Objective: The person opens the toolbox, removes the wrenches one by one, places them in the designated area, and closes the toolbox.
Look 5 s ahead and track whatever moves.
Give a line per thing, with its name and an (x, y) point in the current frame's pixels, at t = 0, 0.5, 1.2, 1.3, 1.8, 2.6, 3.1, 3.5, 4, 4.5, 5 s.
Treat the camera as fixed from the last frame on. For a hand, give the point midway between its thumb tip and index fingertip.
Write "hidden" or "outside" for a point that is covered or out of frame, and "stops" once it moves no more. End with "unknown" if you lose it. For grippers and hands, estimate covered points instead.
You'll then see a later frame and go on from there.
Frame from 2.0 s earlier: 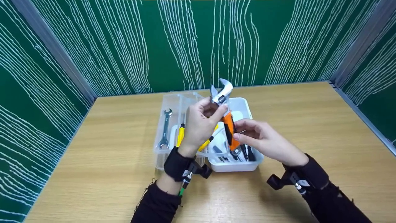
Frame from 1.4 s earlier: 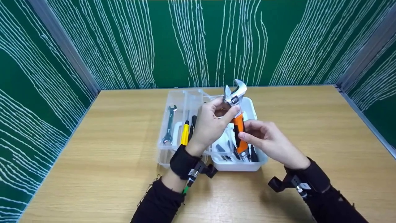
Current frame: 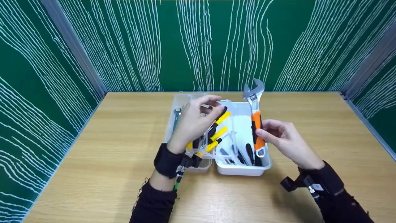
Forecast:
adjustable wrench with orange and black handle: (256, 118) (272, 117) (282, 123) (282, 125) (287, 130) (289, 139) (290, 140) stops
left hand: (231, 102) (218, 97) (209, 97) (207, 97) (201, 96) (195, 94) stops
right hand: (262, 129) (278, 126) (288, 131) (289, 132) (293, 136) (299, 142) (300, 143) (299, 145) (302, 148) (303, 148) (303, 144)

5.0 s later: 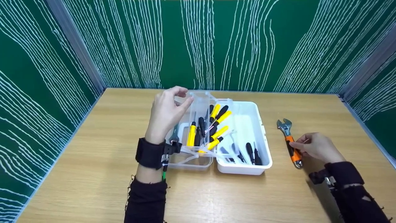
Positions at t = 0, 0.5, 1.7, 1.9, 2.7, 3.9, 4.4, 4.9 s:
left hand: (198, 94) (198, 95) (199, 111) (198, 115) (189, 109) (193, 103) (194, 103) (191, 105)
right hand: (302, 144) (302, 123) (265, 112) (256, 117) (241, 130) stops

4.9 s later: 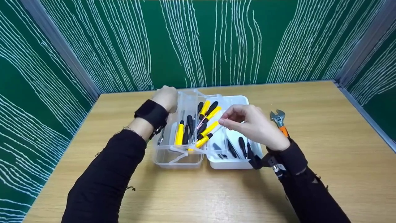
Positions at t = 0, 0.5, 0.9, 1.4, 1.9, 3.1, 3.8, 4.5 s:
silver open-end wrench: (164, 125) (162, 121) (163, 114) (166, 107) (177, 104) (195, 108) (199, 109) (204, 106)
left hand: (179, 104) (177, 99) (173, 93) (176, 86) (184, 81) (198, 89) stops
right hand: (229, 122) (229, 122) (227, 119) (223, 119) (215, 117) (206, 120) (209, 120) (214, 116)

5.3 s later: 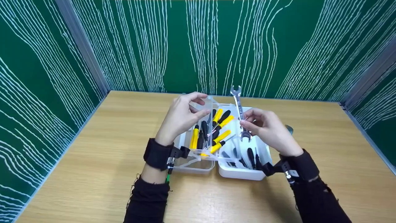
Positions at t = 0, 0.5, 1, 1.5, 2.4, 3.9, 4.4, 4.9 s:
silver open-end wrench: (241, 113) (258, 114) (274, 118) (288, 125) (306, 141) (305, 150) stops
left hand: (217, 103) (210, 102) (205, 103) (201, 103) (197, 102) (195, 103) (191, 103) (189, 103)
right hand: (248, 122) (266, 121) (281, 124) (294, 131) (312, 145) (314, 154) stops

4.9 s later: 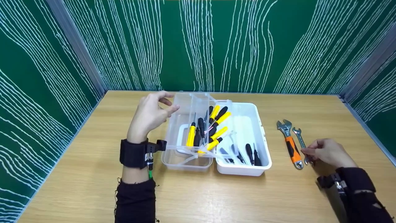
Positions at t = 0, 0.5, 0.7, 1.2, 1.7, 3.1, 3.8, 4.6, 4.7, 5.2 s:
white toolbox with clear hinged lid and trays: (217, 134) (217, 134) (217, 134) (217, 134) (217, 134) (216, 133) (219, 132) (224, 130) (226, 130) (231, 129)
left hand: (185, 100) (175, 105) (170, 110) (171, 128) (174, 143) (176, 138) (180, 123) (190, 112) (192, 112) (205, 112)
right hand: (313, 151) (311, 135) (302, 133) (283, 135) (274, 137) (270, 140) stops

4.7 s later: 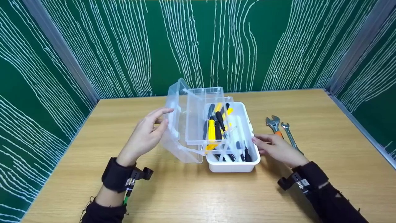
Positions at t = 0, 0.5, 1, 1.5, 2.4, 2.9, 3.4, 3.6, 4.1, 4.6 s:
white toolbox with clear hinged lid and trays: (213, 129) (218, 127) (222, 128) (225, 128) (229, 129) (230, 131) stops
left hand: (179, 114) (191, 113) (210, 120) (225, 123) (255, 135) (260, 141) (262, 147) (262, 148) (251, 127) (221, 117)

